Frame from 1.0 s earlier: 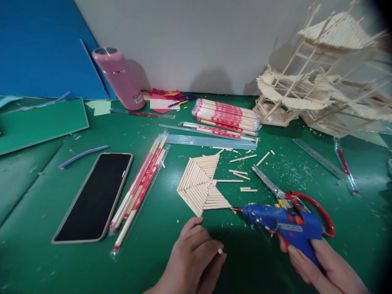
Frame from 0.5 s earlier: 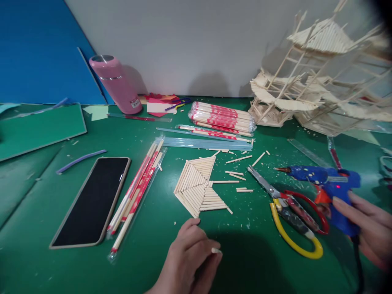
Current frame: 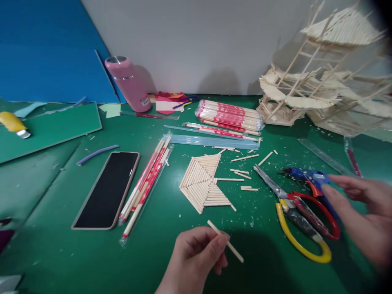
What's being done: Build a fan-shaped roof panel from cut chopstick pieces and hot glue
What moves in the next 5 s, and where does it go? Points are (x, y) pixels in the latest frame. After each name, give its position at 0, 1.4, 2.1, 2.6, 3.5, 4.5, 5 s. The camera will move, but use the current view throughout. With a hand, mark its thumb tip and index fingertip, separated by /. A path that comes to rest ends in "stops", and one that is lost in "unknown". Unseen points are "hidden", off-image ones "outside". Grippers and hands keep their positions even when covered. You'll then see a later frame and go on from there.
cut chopstick piece: (225, 241) (217, 209) (216, 209) stops
left hand: (228, 235)/(229, 247) (200, 211)/(203, 203) (200, 208)/(203, 206) stops
right hand: (315, 194)/(314, 185) (237, 215)/(231, 213) (236, 214)/(229, 212) (235, 212)/(227, 207) (237, 210)/(232, 205) (240, 207)/(234, 204) (238, 207)/(230, 207)

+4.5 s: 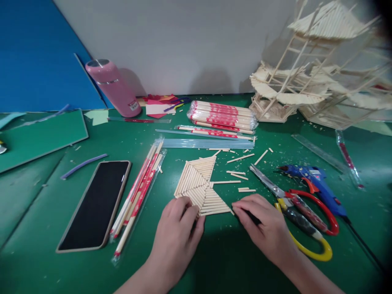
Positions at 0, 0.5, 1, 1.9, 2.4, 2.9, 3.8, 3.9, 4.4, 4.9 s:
left hand: (200, 214)/(200, 214) (200, 215)/(201, 215) (200, 215)/(201, 215) (196, 225)/(197, 211) (196, 224)/(197, 212) (202, 220)/(204, 216) (203, 214)/(207, 217) stops
right hand: (239, 211)/(233, 209) (236, 212)/(229, 212) (235, 211)/(228, 212) (256, 203)/(258, 209) (248, 208)/(245, 205) (236, 212)/(234, 212) stops

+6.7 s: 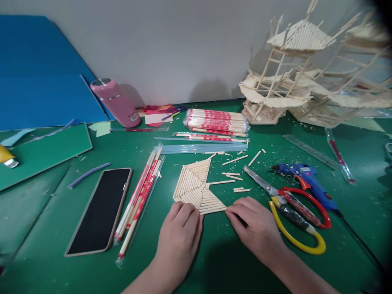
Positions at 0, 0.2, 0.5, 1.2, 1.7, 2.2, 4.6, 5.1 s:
left hand: (200, 215)/(204, 218) (200, 217)/(202, 218) (200, 220)/(202, 210) (199, 217)/(204, 213) (199, 217)/(205, 213) (200, 217)/(205, 217) unknown
right hand: (230, 211)/(226, 216) (230, 212)/(227, 215) (231, 212)/(228, 212) (232, 211)/(229, 215) (232, 212)/(229, 204) (230, 210)/(226, 214) (264, 150)/(259, 143) (247, 158)/(246, 158)

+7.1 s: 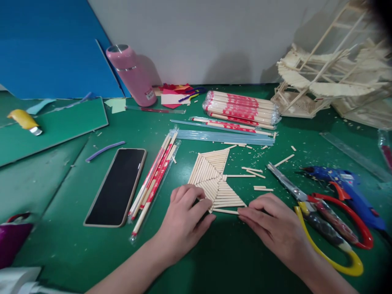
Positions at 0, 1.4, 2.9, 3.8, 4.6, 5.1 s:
left hand: (210, 211)/(213, 206) (211, 209)/(217, 212) stops
right hand: (246, 217)/(237, 214) (244, 212)/(237, 211) (255, 210)/(245, 209) (254, 209)/(246, 210) stops

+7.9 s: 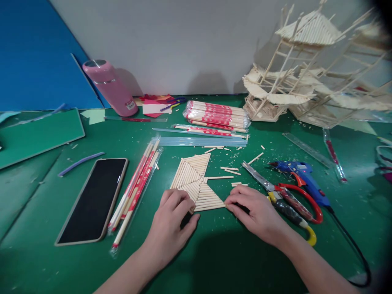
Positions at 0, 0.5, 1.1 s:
left hand: (193, 212)/(195, 212) (199, 218)/(199, 207) (226, 223)/(229, 223)
right hand: (230, 204)/(226, 209) (233, 207)/(230, 213) (237, 220)/(234, 225)

